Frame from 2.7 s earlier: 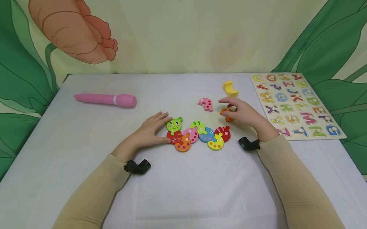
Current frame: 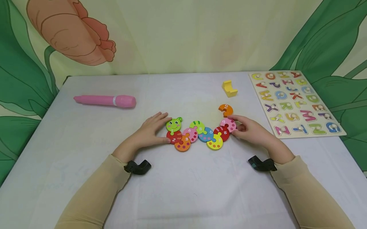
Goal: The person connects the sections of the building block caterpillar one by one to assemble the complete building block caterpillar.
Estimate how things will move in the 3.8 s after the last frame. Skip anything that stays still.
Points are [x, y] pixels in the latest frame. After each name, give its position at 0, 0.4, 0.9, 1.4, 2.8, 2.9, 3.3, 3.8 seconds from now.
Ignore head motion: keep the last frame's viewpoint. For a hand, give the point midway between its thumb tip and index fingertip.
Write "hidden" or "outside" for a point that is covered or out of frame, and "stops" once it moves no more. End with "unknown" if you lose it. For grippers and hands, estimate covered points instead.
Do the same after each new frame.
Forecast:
orange number 10 caterpillar block: [227, 110] [227, 110] [227, 110] [227, 110] [240, 126] [241, 128] [242, 132] [239, 133]
right hand: [232, 125] [232, 126] [231, 127] [230, 114] [235, 124] [236, 127] [241, 131] [238, 134]

